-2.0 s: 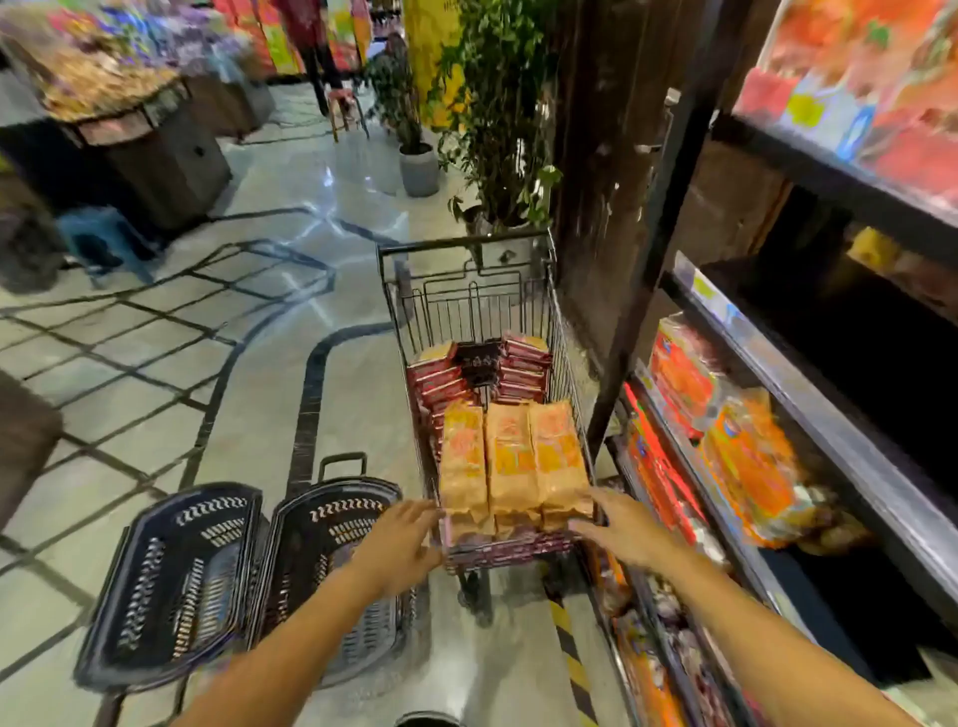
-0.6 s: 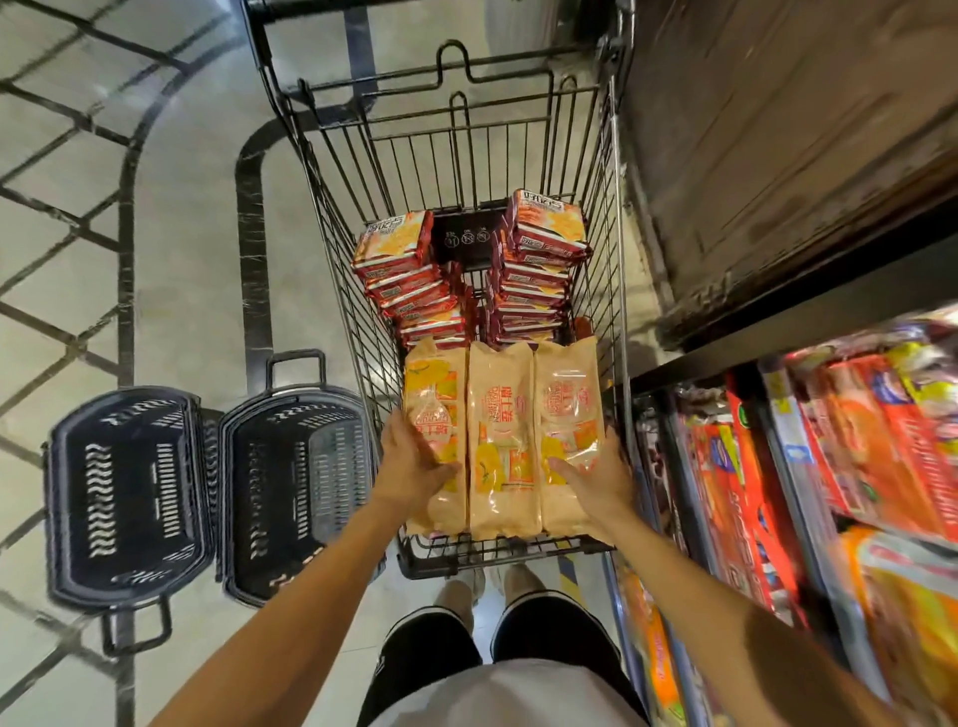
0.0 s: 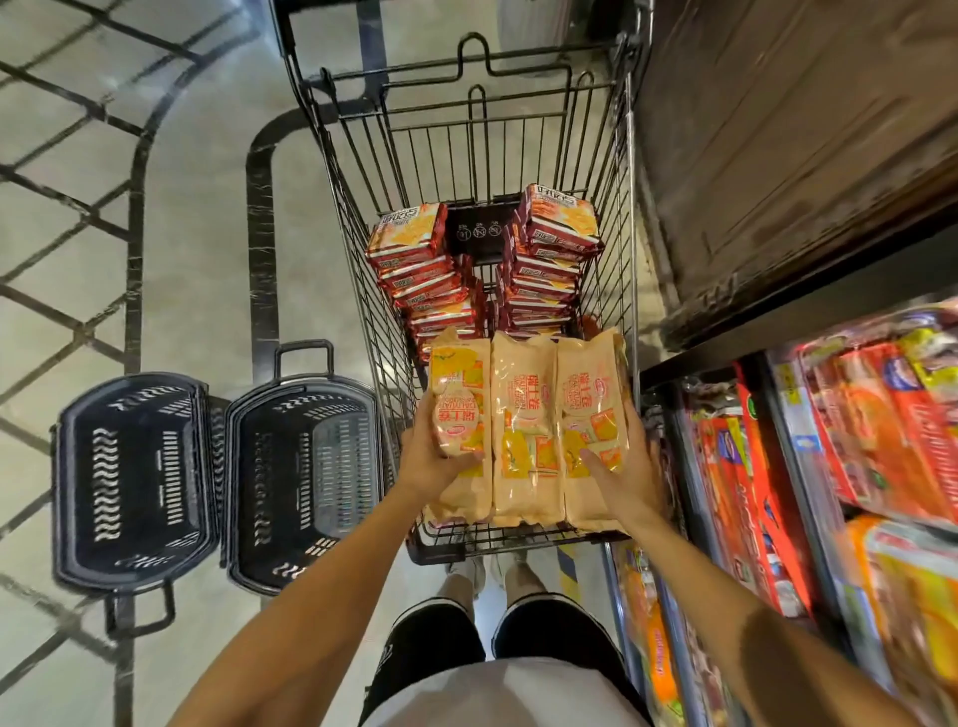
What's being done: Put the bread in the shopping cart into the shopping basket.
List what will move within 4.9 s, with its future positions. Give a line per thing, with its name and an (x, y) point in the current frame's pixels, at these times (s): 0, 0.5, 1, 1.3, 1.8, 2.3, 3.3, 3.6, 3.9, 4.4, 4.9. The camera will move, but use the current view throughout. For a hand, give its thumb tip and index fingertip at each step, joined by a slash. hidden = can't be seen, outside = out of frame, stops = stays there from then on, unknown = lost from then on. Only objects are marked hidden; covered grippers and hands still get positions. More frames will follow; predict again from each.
tan bread pack with yellow top: (460, 427) (444, 415) (350, 430) (186, 531) (62, 657) (189, 563) (314, 498) (326, 491) (323, 500) (339, 489) (339, 496)
tan bread pack with red lettering: (593, 427) (606, 414) (524, 401) (338, 483) (204, 618) (289, 531) (355, 488) (371, 488) (365, 483) (375, 485) (371, 493)
left hand: (480, 468)/(439, 397) (467, 450)/(412, 373) (371, 492)/(296, 412) (202, 601)/(92, 537) outside (176, 601)/(125, 550) (307, 511)/(281, 477) (317, 504)/(293, 470) (313, 513)/(291, 477) (334, 521)/(336, 497) (325, 521)/(330, 497)
right hand: (580, 452)/(623, 403) (607, 446)/(647, 385) (529, 445)/(566, 371) (330, 543)/(353, 456) (169, 697)/(184, 608) (267, 560)/(284, 500) (339, 498)/(355, 472) (360, 502)/(376, 476) (344, 526)/(345, 499) (356, 532)/(362, 505) (347, 531)/(355, 507)

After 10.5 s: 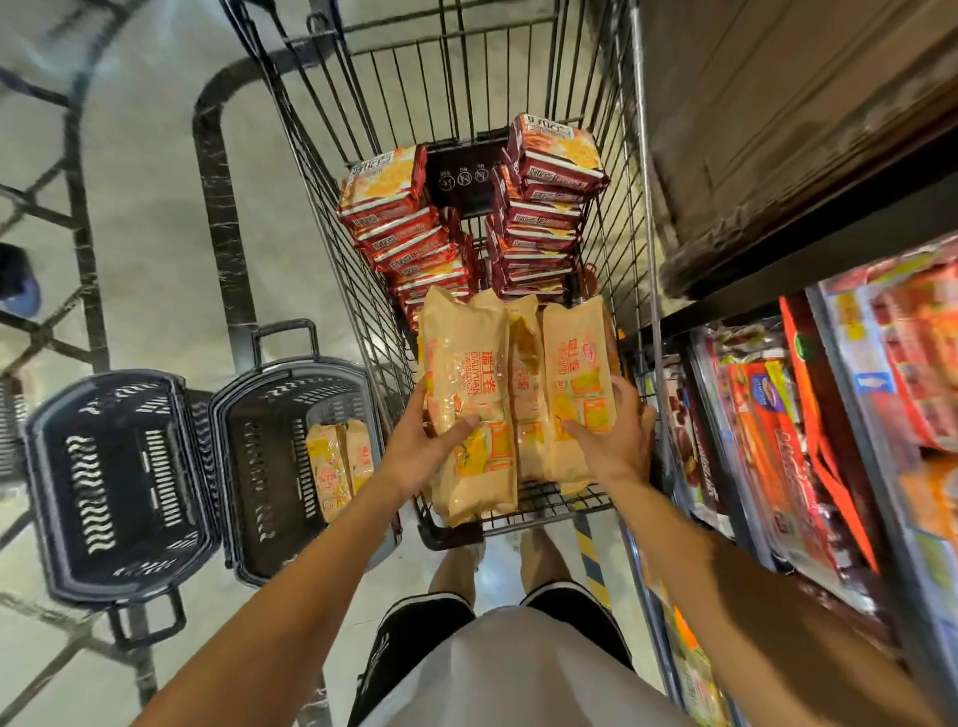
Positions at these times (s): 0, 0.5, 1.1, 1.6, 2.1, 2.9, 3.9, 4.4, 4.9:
tan bread pack with red lettering: (470, 405) (405, 414) (194, 661) outside (83, 601) (283, 499) (314, 481) (319, 481) (312, 485)
tan bread pack with red lettering: (579, 393) (580, 376) (415, 457) (243, 528) (278, 537) (357, 483) (365, 468) (369, 465) (357, 477)
left hand: (476, 419)/(445, 379) (413, 434)/(355, 343) (200, 699)/(91, 642) outside (79, 607)/(44, 564) (283, 505)/(260, 480) (310, 492)/(290, 471) (318, 514)/(306, 476) (270, 521)/(265, 489)
right hand: (564, 428)/(607, 381) (553, 450)/(616, 380) (382, 621)/(440, 493) (172, 670)/(199, 560) (188, 605)/(242, 533) (329, 502)/(353, 471) (344, 517)/(345, 482) (347, 519)/(345, 485) (311, 522)/(314, 487)

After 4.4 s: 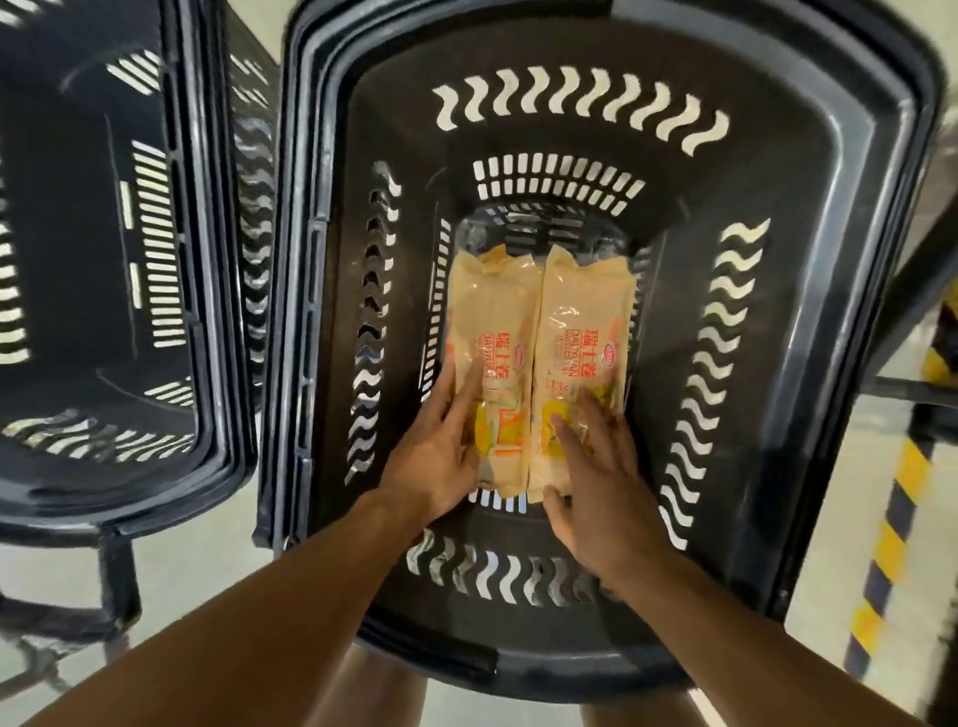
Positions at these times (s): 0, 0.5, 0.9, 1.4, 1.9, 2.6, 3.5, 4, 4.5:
tan bread pack with red lettering: (493, 370) (470, 369) stops
tan bread pack with red lettering: (581, 367) (539, 376) stops
left hand: (477, 444)/(478, 354) (441, 503)/(437, 381) unknown
right hand: (547, 483)/(558, 405) (587, 561)/(601, 434) unknown

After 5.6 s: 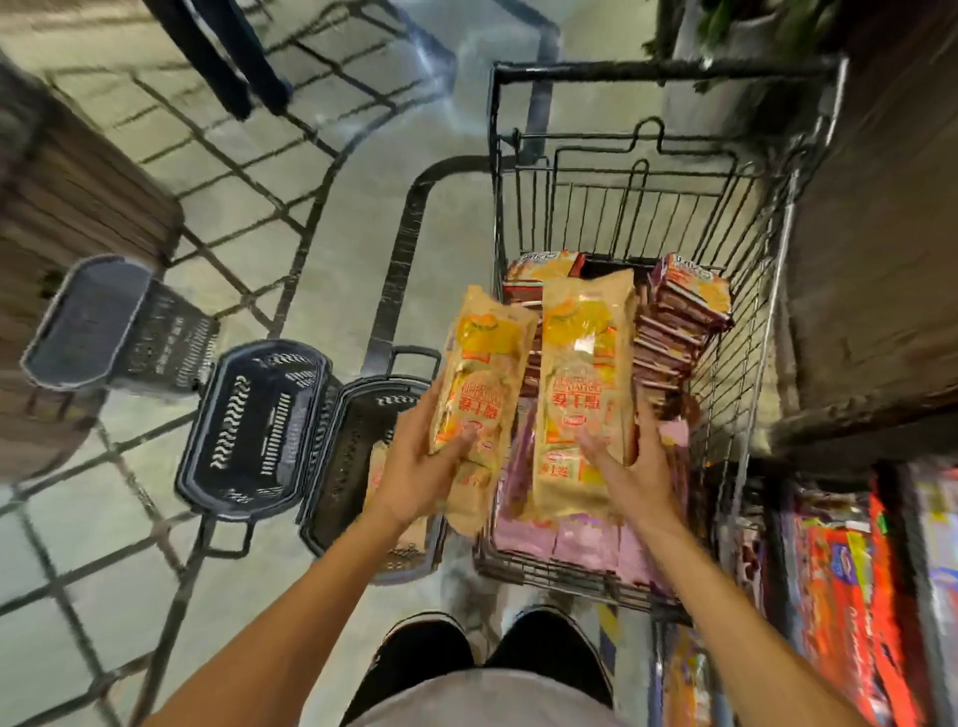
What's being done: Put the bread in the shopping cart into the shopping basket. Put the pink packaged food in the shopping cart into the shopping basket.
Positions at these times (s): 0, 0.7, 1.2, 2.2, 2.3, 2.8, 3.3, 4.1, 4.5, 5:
tan bread pack with yellow top: (479, 405) (202, 486) (280, 494) (368, 487) (370, 482) (391, 486) (382, 482) (394, 482) stops
tan bread pack with yellow top: (584, 396) (245, 484) (327, 502) (416, 484) (414, 484) (411, 483) (407, 485) (434, 482) stops
left hand: (472, 430)/(461, 377) (158, 511)/(154, 475) (251, 498)/(250, 469) (357, 491)/(347, 467) (360, 487)/(350, 463) (369, 506)/(369, 473) (353, 507)/(354, 476) (205, 548)/(231, 495) (313, 676)/(352, 605) (456, 723)/(492, 622)
right hand: (578, 430)/(632, 382) (230, 513)/(283, 457) (314, 524)/(354, 490) (413, 515)/(432, 488) (410, 518)/(429, 489) (398, 520)/(423, 485) (387, 519)/(410, 495) (281, 600)/(312, 556) outside/(455, 671) outside/(632, 702)

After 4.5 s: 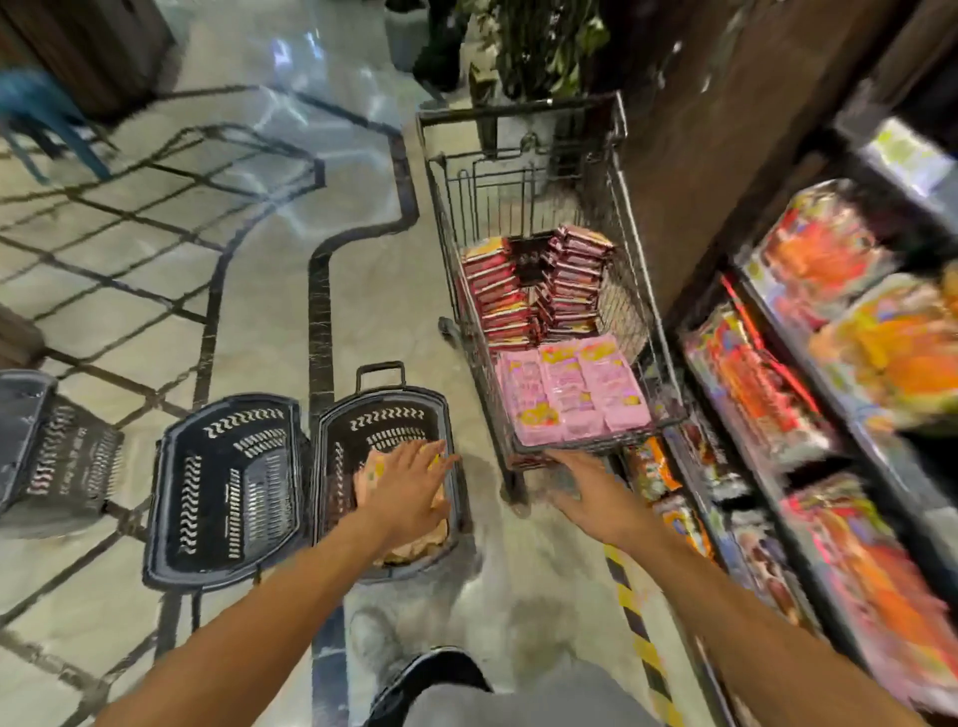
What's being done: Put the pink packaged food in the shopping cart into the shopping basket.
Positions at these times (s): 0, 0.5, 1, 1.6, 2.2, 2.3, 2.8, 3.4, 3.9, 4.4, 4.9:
pink snack pack: (528, 397) (528, 397) (528, 397) (528, 397) (519, 392) (517, 395) (516, 407) (521, 405) (533, 355) (524, 300) (466, 368)
pink snack pack: (612, 382) (612, 382) (612, 382) (612, 382) (599, 383) (597, 381) (597, 381) (600, 371) (605, 335) (620, 295) (586, 329)
left hand: (447, 507)/(450, 461) (570, 452)/(557, 414) (547, 392)/(539, 360) (539, 388)/(529, 363) (552, 392)/(505, 377) (547, 397)/(506, 377) (539, 400)/(509, 402) (542, 410)/(513, 389) (548, 355)/(515, 327) (535, 314)/(501, 273) (491, 382)/(440, 346)
right hand: (548, 492)/(548, 452) (657, 446)/(657, 411) (628, 397)/(633, 382) (620, 389)/(627, 372) (586, 396)/(627, 386) (584, 397)/(613, 395) (580, 398)/(620, 388) (593, 388)/(612, 381) (597, 343)/(626, 331) (614, 303)/(649, 279) (597, 347)/(612, 300)

